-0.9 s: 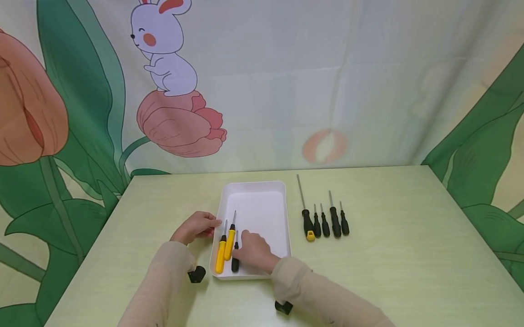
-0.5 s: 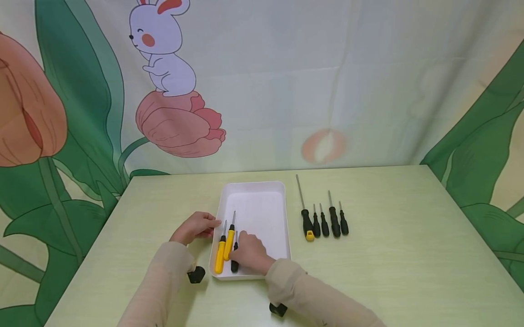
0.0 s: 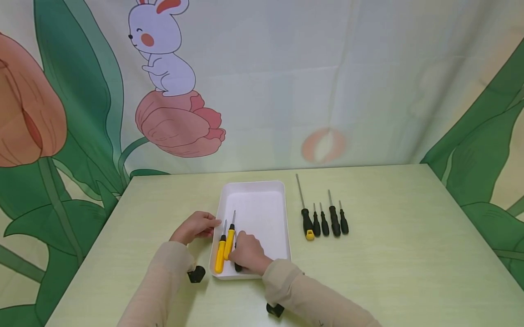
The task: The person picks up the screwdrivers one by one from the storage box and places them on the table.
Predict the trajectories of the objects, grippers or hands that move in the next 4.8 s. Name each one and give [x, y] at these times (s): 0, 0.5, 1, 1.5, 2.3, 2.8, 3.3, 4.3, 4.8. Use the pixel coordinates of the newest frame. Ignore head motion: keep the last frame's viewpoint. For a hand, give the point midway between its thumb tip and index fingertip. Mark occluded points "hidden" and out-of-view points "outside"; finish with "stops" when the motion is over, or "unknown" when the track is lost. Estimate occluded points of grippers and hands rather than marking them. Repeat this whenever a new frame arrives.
small black screwdriver: [237, 255] [238, 254] [242, 250] [247, 246] [259, 233] [270, 225] [285, 219] [317, 209] [331, 208]
right hand: [231, 242] [232, 242] [236, 239] [241, 233] [252, 222] [263, 215] [276, 209] [305, 200] [317, 200]

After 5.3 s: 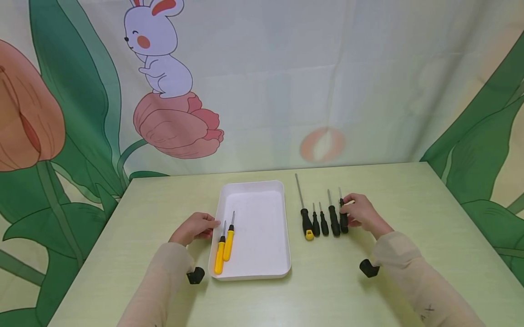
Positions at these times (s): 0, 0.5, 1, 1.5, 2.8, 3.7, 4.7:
small black screwdriver: [342, 210] [350, 214] [351, 218] stops
right hand: [327, 202] [332, 205] [335, 209] [334, 210] [338, 201] [313, 199] [279, 211]

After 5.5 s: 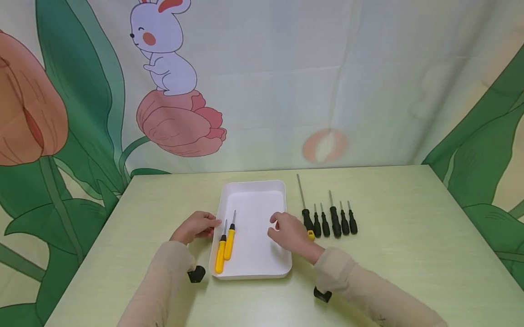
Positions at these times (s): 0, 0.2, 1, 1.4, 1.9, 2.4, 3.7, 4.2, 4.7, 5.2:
yellow-handled screwdriver: [232, 237] [232, 237] [232, 237] [232, 237] [232, 237] [232, 237] [231, 240] [235, 241] [240, 239] [246, 238]
right hand: [264, 219] [260, 222] [249, 227] [244, 229] [237, 231] [231, 232] [228, 235] [232, 237] [239, 234] [244, 234]

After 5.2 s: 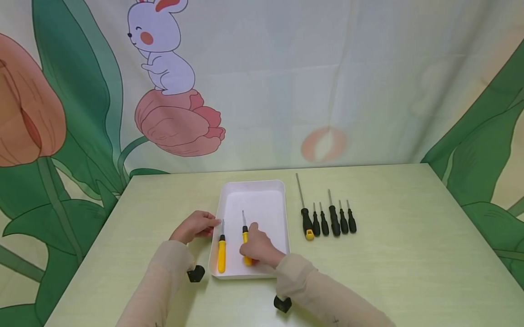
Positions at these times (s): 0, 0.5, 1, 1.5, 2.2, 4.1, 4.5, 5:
yellow-handled screwdriver: [246, 237] [254, 232] [264, 224] [278, 214] [304, 201] [353, 204] [357, 208] [359, 213]
right hand: [243, 233] [250, 229] [260, 220] [271, 209] [293, 197] [339, 200] [342, 204] [344, 208]

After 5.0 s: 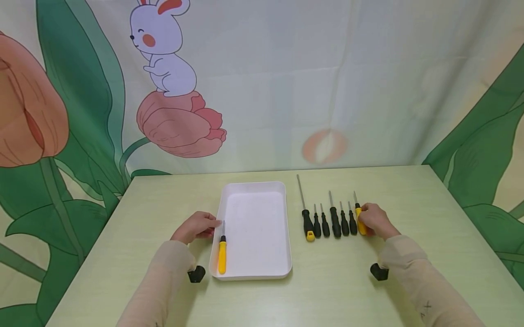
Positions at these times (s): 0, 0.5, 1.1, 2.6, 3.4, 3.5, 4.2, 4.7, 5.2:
right hand: [345, 209] [345, 209] [346, 210] [319, 196] [280, 211] [275, 213] [253, 226] [240, 236] [231, 243]

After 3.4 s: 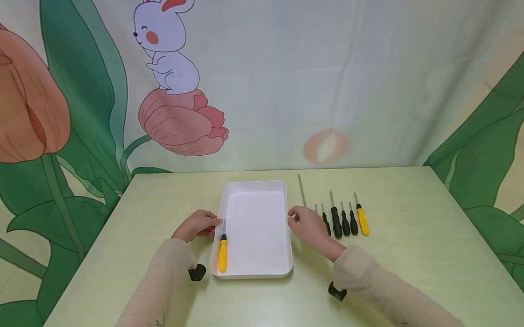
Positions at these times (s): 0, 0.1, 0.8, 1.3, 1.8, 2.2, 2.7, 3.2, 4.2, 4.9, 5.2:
yellow-handled screwdriver: [224, 248] [224, 248] [224, 248] [224, 248] [224, 248] [224, 248] [223, 248] [222, 247] [222, 247] [234, 242] [240, 241]
right hand: [281, 210] [276, 212] [255, 226] [241, 235] [232, 242] [226, 242] [222, 241] [222, 239] [223, 240] [232, 239] [236, 238]

